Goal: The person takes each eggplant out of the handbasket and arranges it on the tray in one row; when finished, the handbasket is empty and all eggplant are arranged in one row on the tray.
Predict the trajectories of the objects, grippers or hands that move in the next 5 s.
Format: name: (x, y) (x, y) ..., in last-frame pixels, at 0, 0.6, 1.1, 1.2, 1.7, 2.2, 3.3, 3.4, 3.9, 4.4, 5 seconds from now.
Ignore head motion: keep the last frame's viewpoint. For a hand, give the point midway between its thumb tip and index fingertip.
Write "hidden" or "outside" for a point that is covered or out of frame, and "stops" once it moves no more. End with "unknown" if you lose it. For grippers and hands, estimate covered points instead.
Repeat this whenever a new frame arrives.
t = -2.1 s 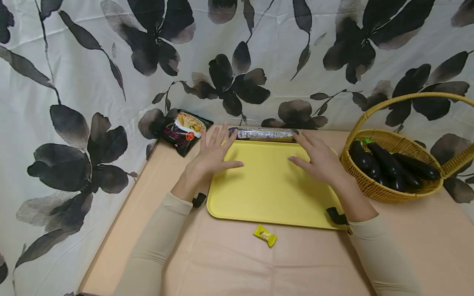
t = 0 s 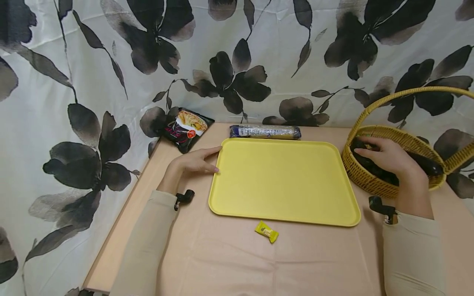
small dark purple eggplant: hidden (379, 154) (376, 154) (377, 154) (373, 154) (374, 156) (311, 148) (304, 148) (275, 157) (259, 161) (246, 166)
right hand: (357, 143) (358, 149) (359, 152) (359, 152) (359, 154) (365, 157) (308, 149) (301, 149) (270, 157) (254, 161) (241, 169)

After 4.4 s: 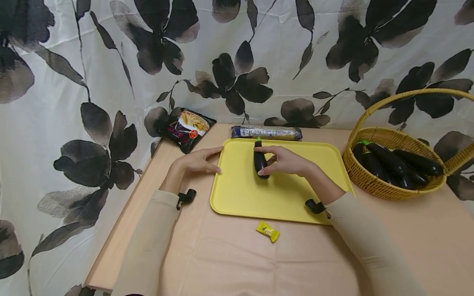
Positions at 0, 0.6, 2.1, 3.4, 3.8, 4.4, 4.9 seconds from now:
small dark purple eggplant: (260, 161) (247, 166) (237, 166) stops
right hand: (255, 161) (242, 169) (230, 166) (230, 165) (235, 163) (257, 152) (271, 147)

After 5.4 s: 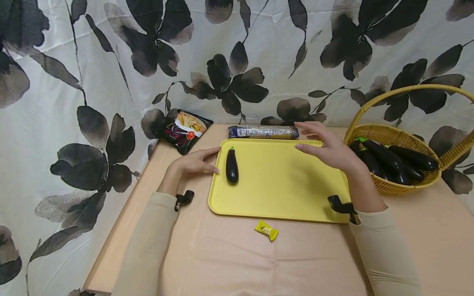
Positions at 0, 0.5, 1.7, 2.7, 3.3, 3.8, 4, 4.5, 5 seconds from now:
dark purple eggplant with green stem: (382, 155) hidden hidden (380, 151) (380, 152) (381, 145) stops
right hand: (296, 135) (325, 125) (371, 134) (375, 147) (376, 149) (377, 143) (374, 140) (373, 144) (372, 148)

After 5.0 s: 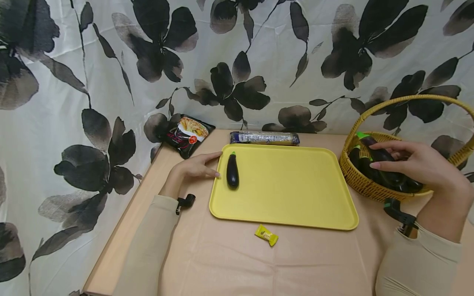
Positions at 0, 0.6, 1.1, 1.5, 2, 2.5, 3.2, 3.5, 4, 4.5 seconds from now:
dark purple eggplant with green stem: (378, 154) (339, 146) (305, 144) (286, 150) (272, 160) (269, 165) (256, 172) (252, 172) (247, 172) (244, 173)
right hand: (371, 156) (335, 145) (300, 143) (281, 149) (268, 159) (263, 164) (249, 174) (245, 174) (240, 172) (239, 172)

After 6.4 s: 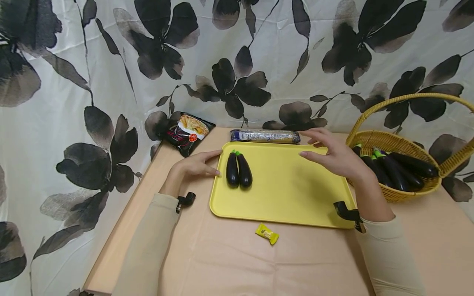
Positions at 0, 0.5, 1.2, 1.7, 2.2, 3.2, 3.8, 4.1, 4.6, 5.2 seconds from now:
dark purple eggplant with green stem: (393, 170) (393, 170) (393, 170) (393, 170) (393, 170) (379, 170) (375, 168) (374, 167) (372, 161) (373, 159)
right hand: (301, 144) (333, 135) (356, 140) (365, 147) (369, 157) (368, 162) (365, 163) (364, 162) (366, 155) (369, 154)

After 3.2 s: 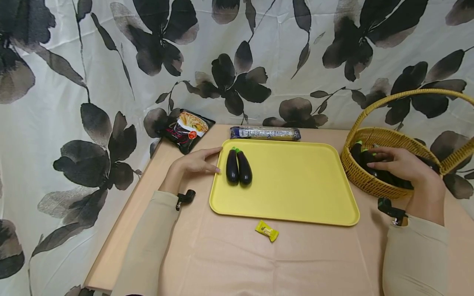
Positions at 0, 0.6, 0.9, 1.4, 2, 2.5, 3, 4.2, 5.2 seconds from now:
dark purple eggplant with green stem: (381, 166) (376, 164) (375, 163) (374, 157) (375, 154) (372, 156) (340, 150) (289, 152) (264, 165)
right hand: (369, 158) (366, 159) (365, 158) (367, 151) (370, 150) (368, 154) (340, 148) (287, 148) (258, 162)

